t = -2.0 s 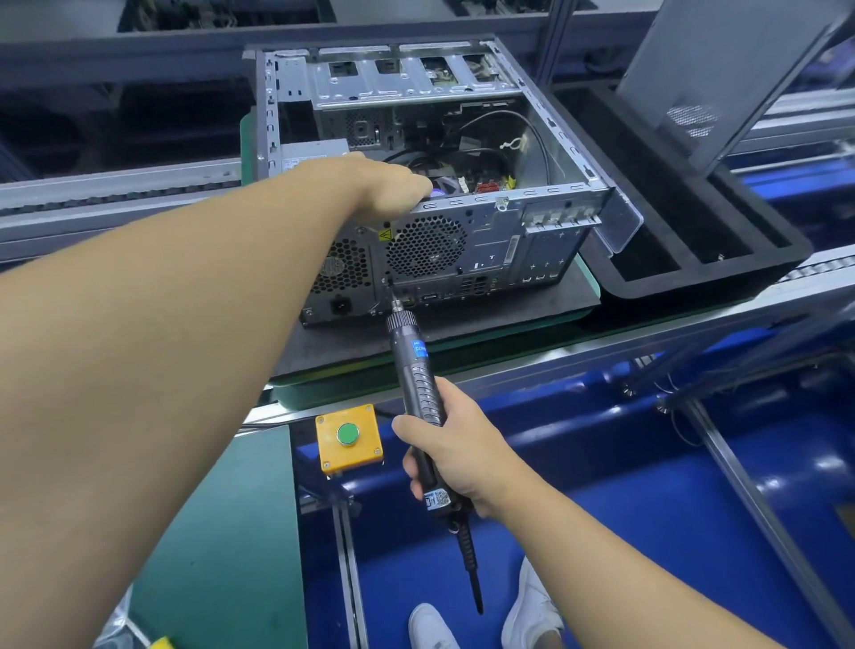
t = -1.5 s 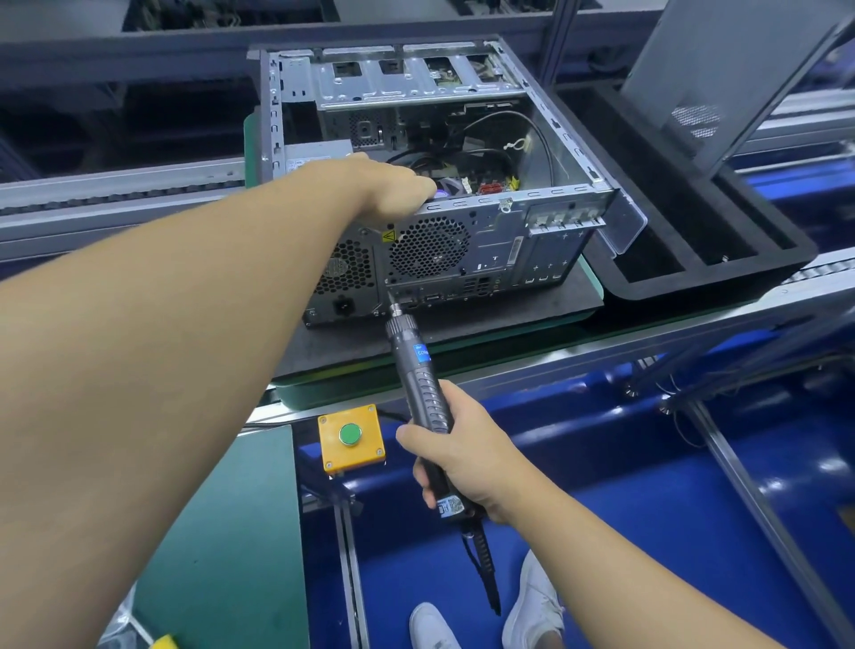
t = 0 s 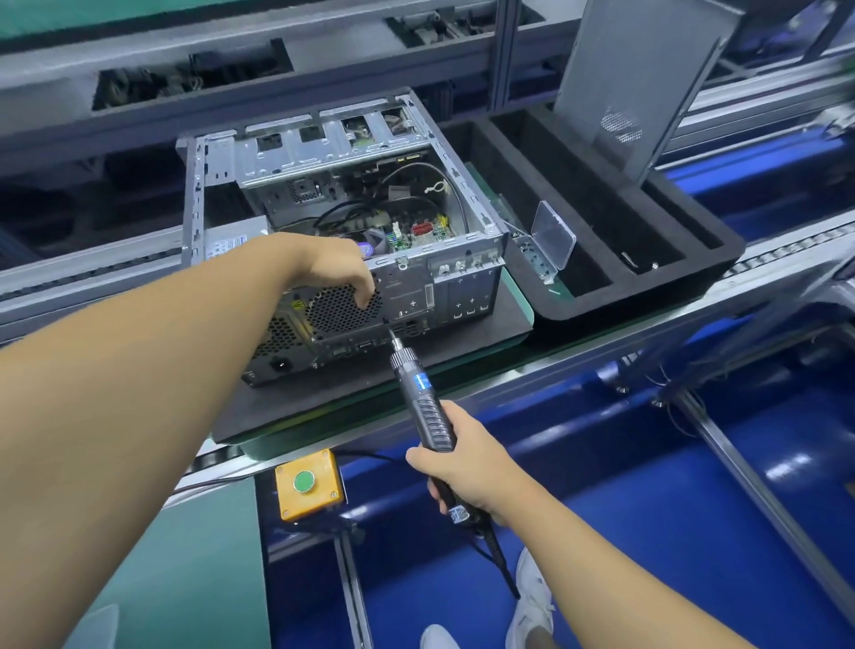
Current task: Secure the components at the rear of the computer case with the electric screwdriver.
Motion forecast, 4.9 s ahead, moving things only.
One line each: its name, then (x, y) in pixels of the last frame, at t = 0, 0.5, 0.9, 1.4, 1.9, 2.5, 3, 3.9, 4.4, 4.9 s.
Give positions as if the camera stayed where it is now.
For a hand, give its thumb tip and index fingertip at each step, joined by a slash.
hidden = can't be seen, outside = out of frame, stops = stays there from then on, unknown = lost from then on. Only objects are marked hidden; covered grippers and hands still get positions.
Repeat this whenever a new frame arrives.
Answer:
black electric screwdriver: (433, 427) (433, 425) (432, 420) (427, 419) (466, 427) (486, 371) (468, 326) (181, 360) (88, 563) (163, 608)
left hand: (372, 308)/(349, 296) (372, 307)/(353, 306) (368, 307)/(351, 300) (367, 305)/(355, 303) (373, 298)/(345, 285) (366, 305)/(338, 273) (343, 317)/(317, 273) (114, 296)/(172, 302) (65, 520)/(76, 508) (136, 595)/(134, 589)
right hand: (409, 454)/(414, 422) (413, 452)/(415, 421) (414, 447)/(416, 416) (409, 444)/(414, 421) (449, 459)/(451, 431) (460, 407)/(463, 374) (431, 356)/(448, 332) (146, 365)/(137, 332) (73, 582)/(37, 571) (139, 630)/(143, 610)

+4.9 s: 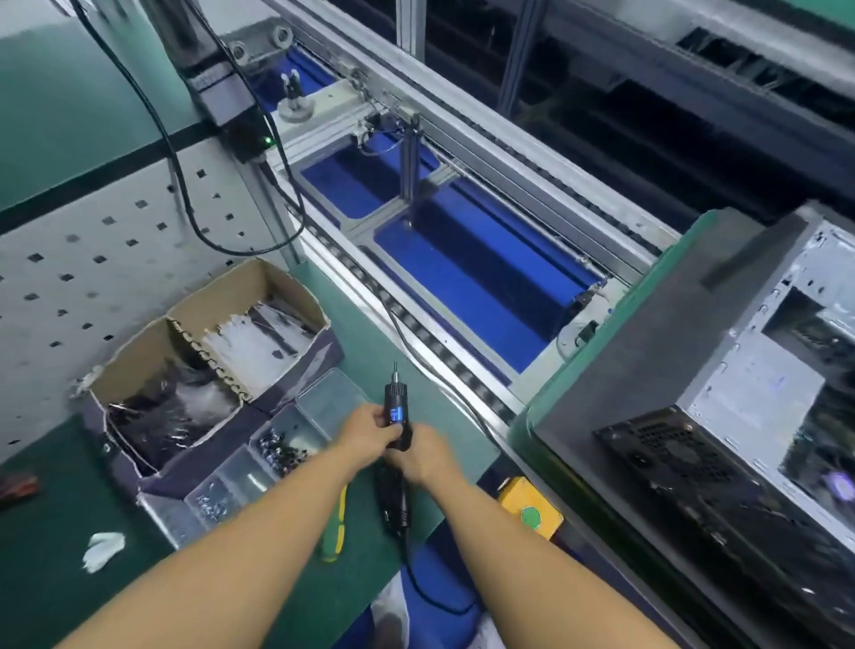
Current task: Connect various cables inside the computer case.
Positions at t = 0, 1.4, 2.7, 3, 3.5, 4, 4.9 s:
left hand: (397, 430)/(395, 419) outside outside outside outside outside outside
right hand: (383, 454)/(389, 438) outside outside outside outside outside outside

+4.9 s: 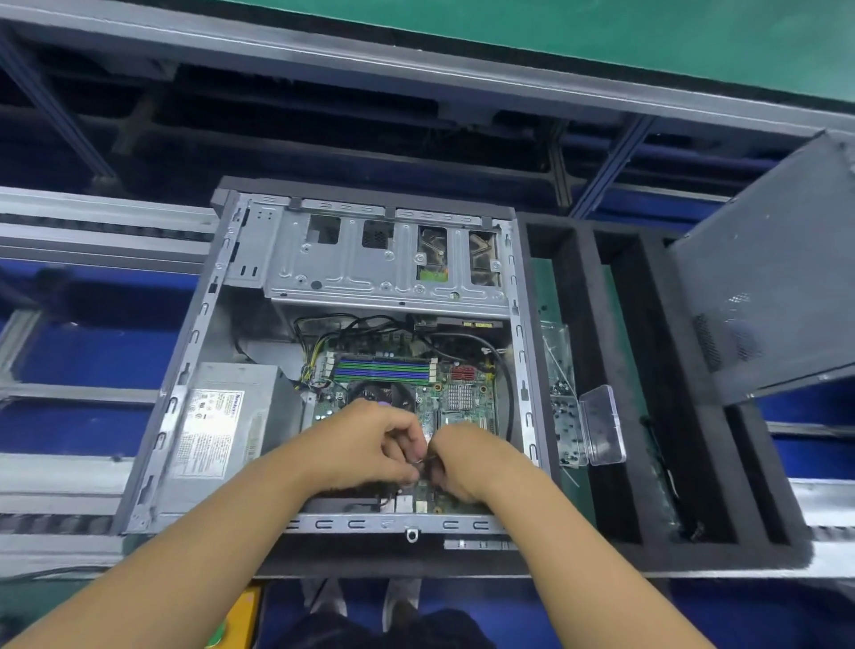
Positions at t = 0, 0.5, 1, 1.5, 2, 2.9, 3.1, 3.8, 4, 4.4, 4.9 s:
thin fan cable: (422, 464) (423, 444) (414, 451) (414, 449) (414, 449) (414, 448) (415, 449) (415, 448) (417, 459) (414, 457) (407, 468)
left hand: (414, 476)/(420, 459) (416, 451)/(416, 444) (412, 425)/(406, 426) (411, 417)/(407, 419) (411, 418)/(409, 419) (413, 418)/(407, 420) (411, 420)/(409, 421) (407, 420)/(405, 421) (396, 389)/(392, 390) (378, 371)/(377, 365) (274, 327)/(295, 337)
right hand: (441, 469)/(442, 467) (449, 447)/(436, 448) (432, 467)/(427, 452) (429, 466)/(427, 448) (426, 464)/(426, 444) (428, 468)/(427, 445) (426, 477)/(427, 449) (432, 479)/(436, 457) (436, 477)/(435, 469) (433, 473)/(435, 465) (441, 402)/(422, 394)

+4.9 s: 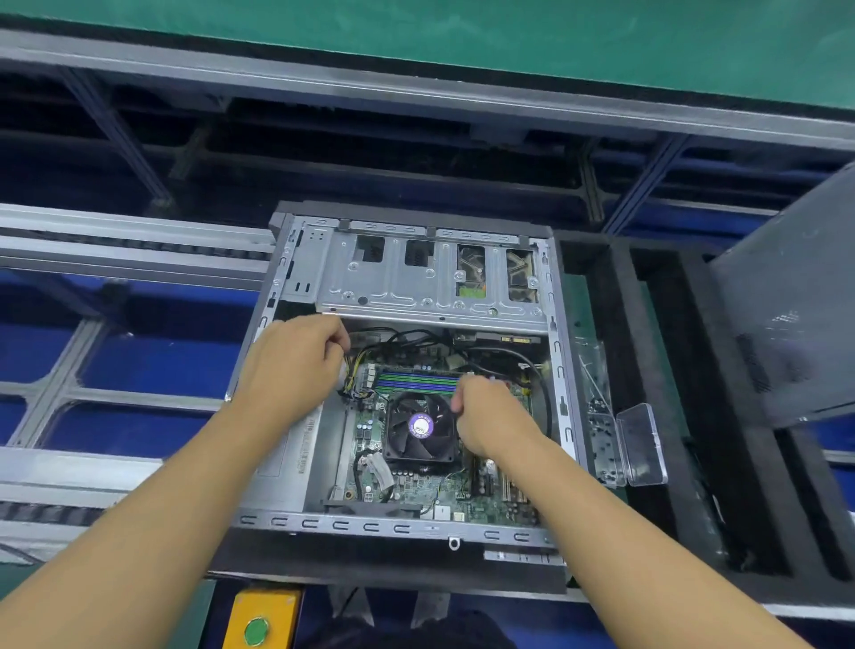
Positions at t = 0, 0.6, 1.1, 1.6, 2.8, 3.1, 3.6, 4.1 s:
bundle of black cables: (417, 343) (417, 343) (417, 343) (398, 337) (431, 341) (426, 347) (415, 350) (408, 348)
left hand: (325, 341)/(343, 350) (306, 329)/(325, 320) (303, 330)/(327, 325) (309, 324)/(328, 325) (407, 345)/(396, 362) (406, 361)/(396, 358) (374, 351)/(378, 340) (371, 352)/(370, 365)
right hand: (479, 416)/(460, 408) (361, 387)/(362, 389) (396, 353)/(379, 366) (394, 343)/(398, 353) (465, 398)/(449, 362) (469, 390)/(450, 367) (447, 373)/(438, 362) (428, 356)/(438, 361)

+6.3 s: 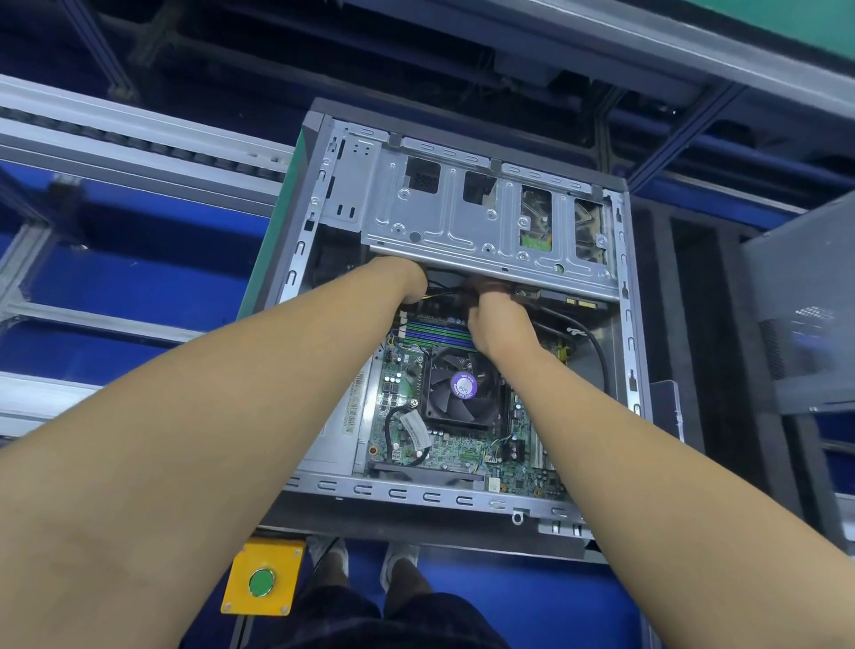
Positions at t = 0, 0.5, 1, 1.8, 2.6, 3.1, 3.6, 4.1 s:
bundle of black cables: hidden hidden (448, 294) (490, 299) (474, 292) stops

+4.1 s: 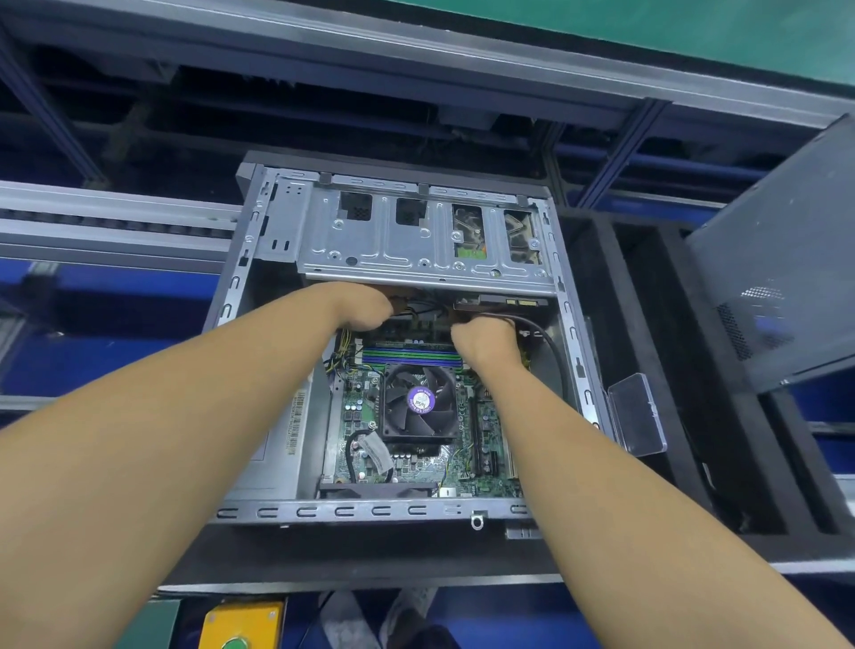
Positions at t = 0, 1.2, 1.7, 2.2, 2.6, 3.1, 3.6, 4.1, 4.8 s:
right hand: (461, 328)/(463, 346) (476, 330)/(468, 348) (455, 330)/(466, 351) (473, 342)/(470, 340) (476, 332)/(470, 334) (467, 330)/(466, 334) (475, 339)/(467, 337) (477, 331)/(471, 321) (464, 330)/(465, 332)

